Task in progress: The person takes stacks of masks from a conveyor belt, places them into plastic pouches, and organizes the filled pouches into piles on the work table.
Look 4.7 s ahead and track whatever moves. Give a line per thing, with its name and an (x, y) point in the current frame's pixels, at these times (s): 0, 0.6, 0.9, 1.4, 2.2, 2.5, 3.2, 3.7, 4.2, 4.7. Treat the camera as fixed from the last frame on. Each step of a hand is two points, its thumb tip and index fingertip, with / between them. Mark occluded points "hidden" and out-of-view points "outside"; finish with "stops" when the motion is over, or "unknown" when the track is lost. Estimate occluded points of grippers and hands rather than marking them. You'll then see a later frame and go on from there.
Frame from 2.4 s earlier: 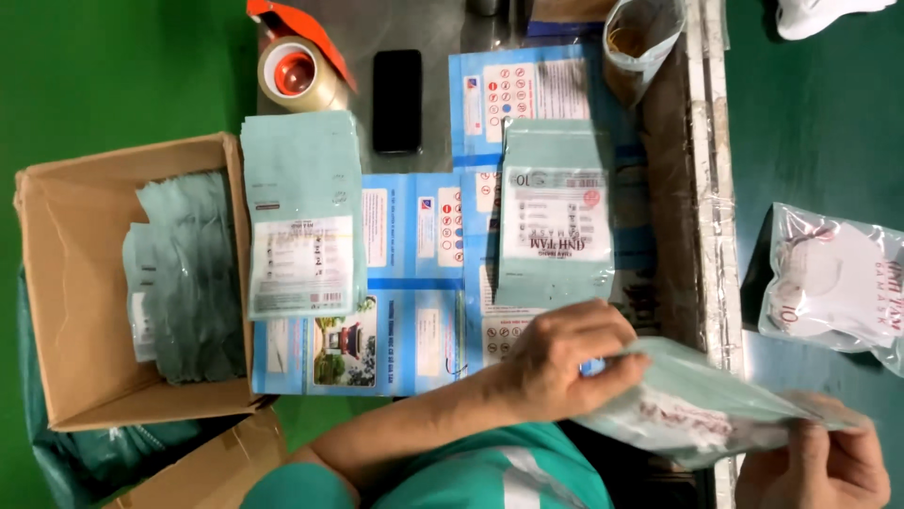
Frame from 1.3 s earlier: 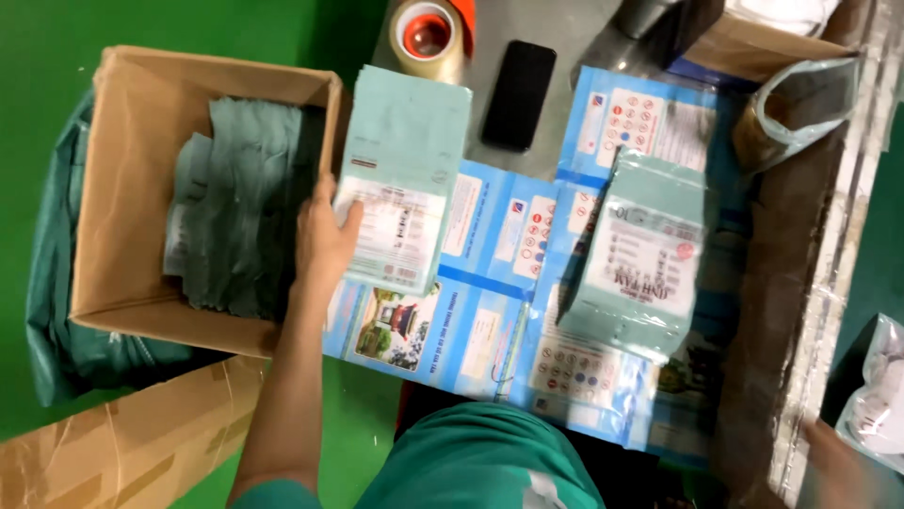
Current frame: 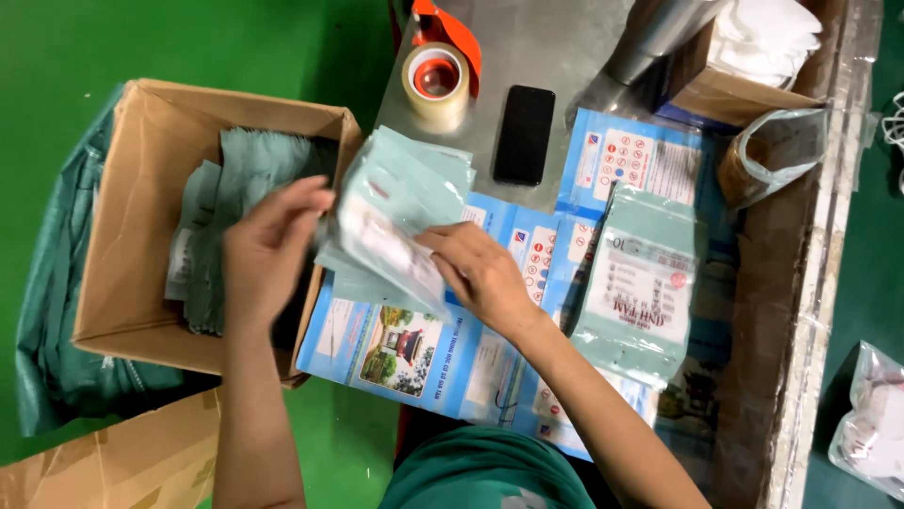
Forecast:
bunch of empty green pouches: (395, 226) (419, 270) (513, 240) (546, 284) (631, 299) (632, 278) stops
stack of empty green pouches: (638, 286) (638, 286) (638, 286) (643, 290) (866, 336) (646, 313) (661, 306) stops
fanned bunch of empty green pouches: hidden hidden (423, 235) (423, 235) (423, 235) (423, 235) (410, 224) (458, 270) (400, 239) (426, 204)
left hand: (313, 222)/(321, 179) (363, 245)/(354, 224) (350, 244)/(377, 241) (491, 292)/(493, 283) (558, 291)/(561, 296) (535, 289)/(537, 261) (355, 215)/(347, 196) (364, 233)/(375, 222) (350, 215)/(345, 181) (356, 212)/(352, 194)
right hand: (436, 261)/(422, 241) (458, 287)/(468, 275) (545, 312)/(551, 298) (685, 335)/(718, 315) (878, 368)/(860, 352) (691, 335)/(695, 324) (450, 258)/(465, 226) (552, 171)/(472, 183) (433, 230)/(456, 198) (445, 255)/(474, 213)

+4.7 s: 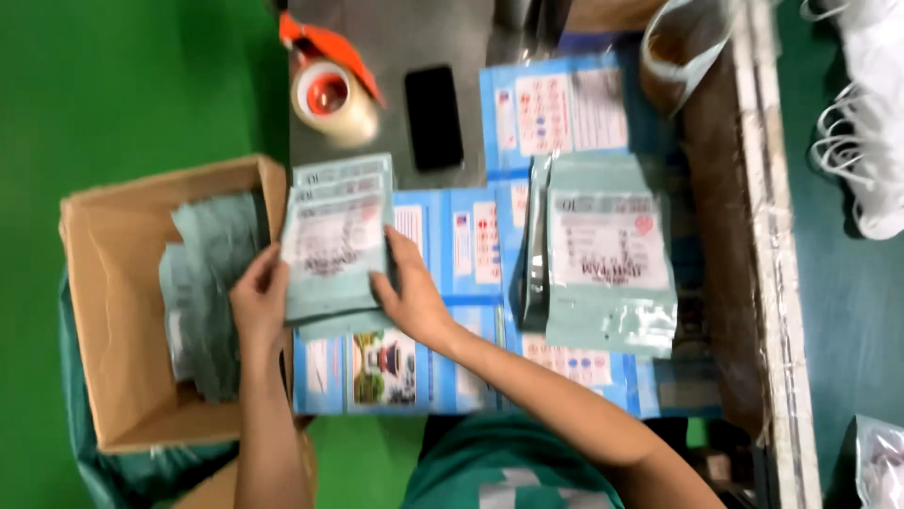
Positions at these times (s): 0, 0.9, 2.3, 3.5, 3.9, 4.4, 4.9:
fanned bunch of empty green pouches: (339, 240) (360, 236) stops
stack of white masks: hidden outside outside (730, 343) (688, 302) (792, 375) (770, 430)
single green printed pouch: hidden hidden hidden (802, 259) (664, 222) (786, 352) (794, 415)
left hand: (284, 269)/(278, 253) (516, 261)/(487, 209) (884, 405)/outside (723, 349)/(699, 316) (683, 303)/(673, 272) (781, 409)/(817, 391) (725, 357)/(727, 338)
right hand: (374, 282)/(389, 232) (801, 302)/(866, 225) outside (764, 344)/(767, 328) (731, 353)/(710, 337) (773, 402)/(790, 384) (880, 445)/(884, 438)

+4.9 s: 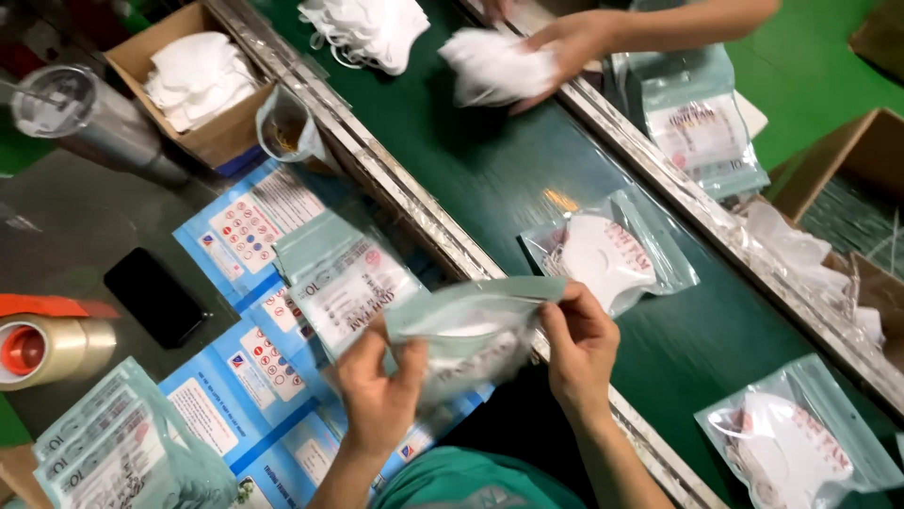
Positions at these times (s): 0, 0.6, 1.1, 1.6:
stack of white masks: (469, 353) (497, 378) (701, 329) hidden
single green printed pouch: (469, 334) (501, 363) (693, 314) hidden
stack of white masks: (367, 25) (367, 25) (367, 25) outside
left hand: (406, 330)/(403, 315) (487, 354)/(487, 354) (609, 397)/(604, 339) (382, 275)/(365, 240)
right hand: (544, 304)/(542, 298) (531, 355)/(531, 331) (575, 282)/(590, 215) (361, 45)/(340, 26)

